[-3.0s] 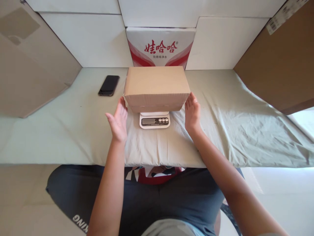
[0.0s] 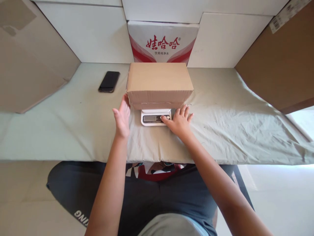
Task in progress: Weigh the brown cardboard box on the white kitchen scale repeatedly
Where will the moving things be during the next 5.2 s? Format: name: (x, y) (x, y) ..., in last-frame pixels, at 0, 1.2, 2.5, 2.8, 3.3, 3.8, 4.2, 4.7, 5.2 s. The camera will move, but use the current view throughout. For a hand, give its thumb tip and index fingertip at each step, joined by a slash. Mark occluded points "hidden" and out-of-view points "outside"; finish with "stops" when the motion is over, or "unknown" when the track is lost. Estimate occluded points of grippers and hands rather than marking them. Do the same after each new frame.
small brown cardboard box: (159, 85) (159, 85) (160, 84) (160, 75) (158, 69) (157, 72) (157, 72) (156, 69) (160, 77)
left hand: (108, 108)/(129, 92) (107, 108)/(127, 90) (124, 108)/(137, 95) (120, 96)/(133, 86) (125, 75)/(137, 73) (123, 77)/(134, 76) (125, 77)/(135, 74) (121, 73)/(136, 72) (116, 90)/(135, 83)
right hand: (162, 116)/(179, 108) (192, 96)/(188, 88) (190, 98)/(187, 83) (190, 87)/(190, 73) (180, 74)/(177, 69) (178, 78)/(175, 73) (176, 78)/(174, 74) (172, 78)/(172, 71) (180, 100)/(180, 84)

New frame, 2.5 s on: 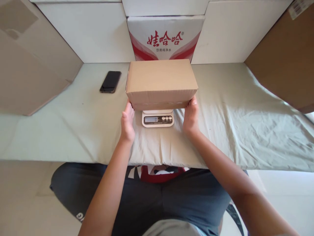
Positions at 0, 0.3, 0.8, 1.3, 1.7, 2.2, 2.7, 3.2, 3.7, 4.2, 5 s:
small brown cardboard box: (161, 84) (161, 74) (160, 68) (159, 70) (159, 70) (157, 67) (161, 76) (164, 83) stops
left hand: (123, 110)/(137, 96) (118, 98)/(133, 86) (125, 75)/(138, 72) (124, 77)/(135, 75) (125, 77)/(136, 73) (122, 73)/(137, 72) (115, 91)/(135, 83) (121, 101)/(135, 91) (120, 103)/(133, 92) (116, 103)/(131, 90) (118, 102)/(131, 91)
right hand: (194, 98)/(190, 82) (193, 86)/(194, 71) (184, 72)/(180, 66) (181, 76)/(178, 71) (179, 76)/(177, 72) (175, 77)/(174, 69) (183, 100)/(183, 83) (186, 104)/(186, 89) (186, 104)/(185, 89) (187, 103)/(188, 87) (185, 103)/(190, 87)

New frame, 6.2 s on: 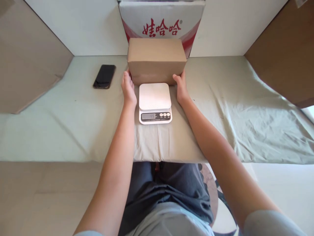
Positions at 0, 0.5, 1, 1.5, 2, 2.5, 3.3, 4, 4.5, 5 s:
small brown cardboard box: (156, 61) (157, 64) (157, 64) (155, 61) (155, 60) (156, 78) stops
left hand: (118, 67)/(132, 65) (116, 70)/(132, 68) (119, 70)/(130, 67) (117, 68)/(133, 68) (109, 89)/(125, 72) (115, 102)/(130, 89) (101, 102)/(113, 86) (103, 94)/(119, 85) (105, 95)/(120, 84) (107, 98)/(122, 83)
right hand: (172, 72)/(172, 63) (170, 74)/(171, 68) (174, 75)/(174, 68) (172, 74)/(172, 65) (182, 91)/(182, 71) (178, 100)/(180, 86) (193, 91)/(195, 79) (188, 92)/(184, 82) (193, 90)/(187, 81) (193, 90)/(186, 80)

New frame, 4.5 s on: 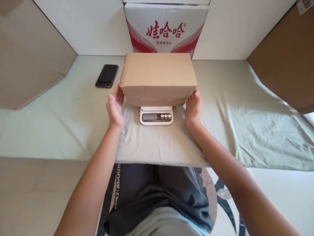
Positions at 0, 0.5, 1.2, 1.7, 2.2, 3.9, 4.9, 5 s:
small brown cardboard box: (158, 79) (158, 79) (157, 78) (156, 57) (158, 63) (158, 62) (161, 77) (160, 77)
left hand: (107, 94)/(122, 84) (109, 97)/(124, 83) (111, 100)/(130, 86) (114, 65)/(132, 60) (121, 69)/(133, 66) (122, 65)/(136, 65) (120, 103)/(133, 87) (119, 104)/(132, 88)
right hand: (195, 92)/(189, 84) (195, 92)/(189, 82) (195, 92)/(183, 76) (186, 61)/(181, 51) (184, 68)/(177, 61) (181, 70)/(174, 65) (188, 102)/(187, 84) (187, 103)/(186, 85)

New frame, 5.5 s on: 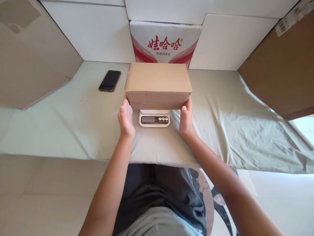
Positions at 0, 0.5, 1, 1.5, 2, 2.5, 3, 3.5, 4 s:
left hand: (119, 105)/(131, 91) (111, 101)/(123, 91) (116, 102)/(129, 92) (116, 103)/(130, 94) (116, 104)/(129, 93) (117, 105)/(129, 93) stops
right hand: (183, 107)/(184, 90) (193, 100)/(192, 90) (192, 99)/(188, 90) (190, 100)/(186, 91) (188, 101)/(184, 91) stops

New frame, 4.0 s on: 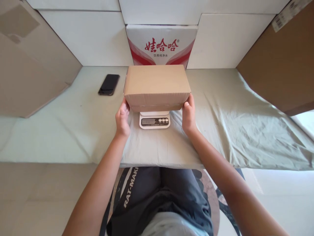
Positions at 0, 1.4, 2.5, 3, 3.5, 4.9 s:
small brown cardboard box: (157, 88) (154, 55) (154, 71) (155, 71) (156, 60) (156, 88)
left hand: (118, 109)/(129, 95) (108, 65)/(128, 62) (121, 72)/(135, 73) (122, 72)/(134, 72) unknown

